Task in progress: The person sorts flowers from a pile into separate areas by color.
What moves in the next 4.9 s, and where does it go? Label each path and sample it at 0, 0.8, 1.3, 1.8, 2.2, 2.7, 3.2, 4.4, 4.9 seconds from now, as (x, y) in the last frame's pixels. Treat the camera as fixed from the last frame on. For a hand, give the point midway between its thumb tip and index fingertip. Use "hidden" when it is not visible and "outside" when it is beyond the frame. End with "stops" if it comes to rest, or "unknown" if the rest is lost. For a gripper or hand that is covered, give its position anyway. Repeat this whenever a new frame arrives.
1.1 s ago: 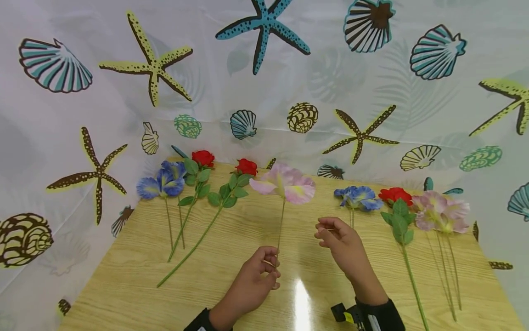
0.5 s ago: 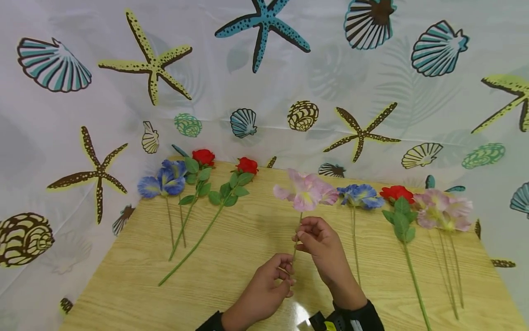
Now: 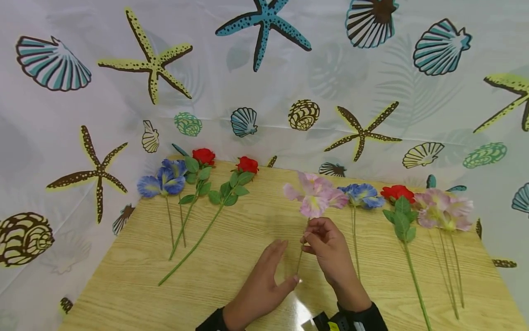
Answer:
pink iris flower: (313, 205) (339, 203) (414, 201) (487, 207) (478, 219) (473, 232) (471, 225) (474, 235) (474, 235)
long-stemmed red rose: (224, 202) (224, 202) (224, 202) (225, 204) (224, 204) (224, 205) (226, 204) (265, 207) (284, 213)
left hand: (292, 253) (227, 218) (214, 222) (215, 228) (215, 228) (215, 229) (218, 229) (262, 237) (279, 246)
right hand: (305, 226) (340, 229) (409, 222) (481, 231) (476, 240) (478, 244) (447, 224) (353, 207) (306, 217)

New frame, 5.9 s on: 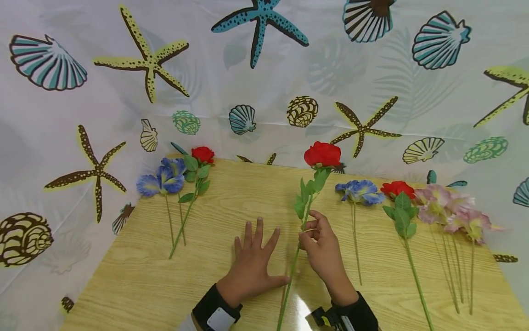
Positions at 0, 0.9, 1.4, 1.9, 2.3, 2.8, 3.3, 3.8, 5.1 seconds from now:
long-stemmed red rose: (305, 221) (346, 224) (396, 227) (422, 226) stops
short-stemmed red rose: (195, 194) (195, 194) (195, 194) (195, 195) (201, 198) (200, 198) (230, 197) (249, 197) (298, 206)
left hand: (285, 248) (230, 217) (207, 217) (203, 218) (205, 217) (203, 220) (230, 230) (249, 235) (287, 249)
right hand: (303, 218) (343, 218) (390, 224) (418, 232) (419, 233) (434, 244) (391, 228) (338, 218) (295, 217)

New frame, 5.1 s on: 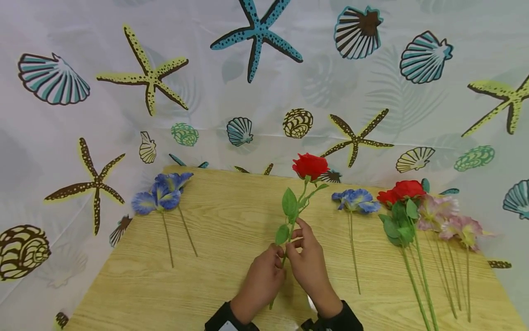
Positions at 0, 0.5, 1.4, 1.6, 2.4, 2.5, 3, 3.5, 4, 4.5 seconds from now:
short-stemmed red rose: (295, 214) (309, 218) (388, 218) (392, 220) (382, 227) stops
blue iris flower: (174, 184) (174, 184) (174, 184) (174, 184) (174, 184) (174, 184) (174, 183) (189, 187) (196, 179) (242, 183)
left hand: (284, 258) (277, 253) (229, 227) (222, 221) (207, 221) (207, 221) (197, 219) (195, 225) (204, 224) (240, 239)
right hand: (292, 225) (308, 224) (385, 227) (389, 232) (389, 241) (389, 240) (413, 239) (427, 237) (426, 236) (392, 235)

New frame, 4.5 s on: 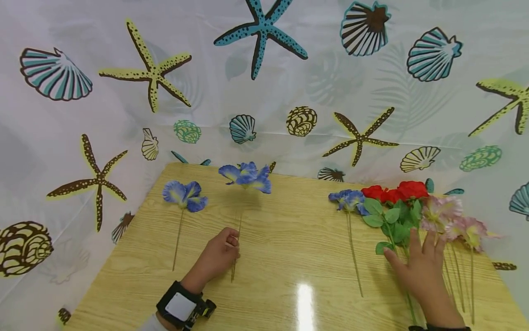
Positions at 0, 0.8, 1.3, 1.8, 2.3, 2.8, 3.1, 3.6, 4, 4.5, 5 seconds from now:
blue iris flower: (246, 181) (299, 198) (316, 206) (318, 208) (325, 207) (345, 204) (362, 203) (362, 199) (356, 202) stops
blue iris flower: (184, 200) (184, 200) (184, 200) (184, 200) (184, 200) (184, 200) (184, 200) (184, 200) (185, 200) (188, 200) (201, 203)
left hand: (242, 238) (292, 266) (304, 275) (306, 279) (287, 255) (246, 237) (228, 229) (194, 226) (186, 236) (187, 232) (188, 241)
right hand: (396, 235) (333, 232) (310, 233) (310, 235) (315, 234) (338, 232) (357, 226) (360, 220) (356, 220) (361, 220) (369, 225)

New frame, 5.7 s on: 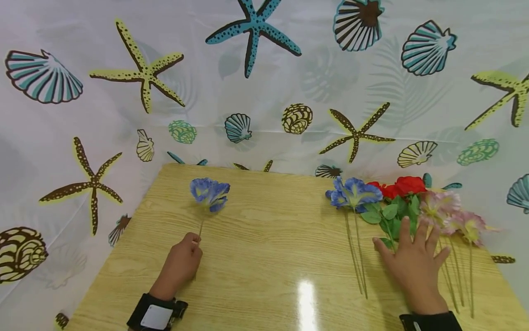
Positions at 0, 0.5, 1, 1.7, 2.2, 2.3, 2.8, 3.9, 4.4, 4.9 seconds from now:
blue iris flower: (208, 199) (217, 200) (248, 207) (291, 226) (300, 223) (306, 218) (347, 202) (371, 194) (377, 197) hidden
left hand: (204, 238) (221, 244) (255, 255) (286, 275) (288, 267) (283, 262) (252, 244) unknown
right hand: (386, 225) (383, 232) (345, 231) (291, 244) (298, 241) (303, 239) (341, 221) (356, 211) (359, 219) unknown

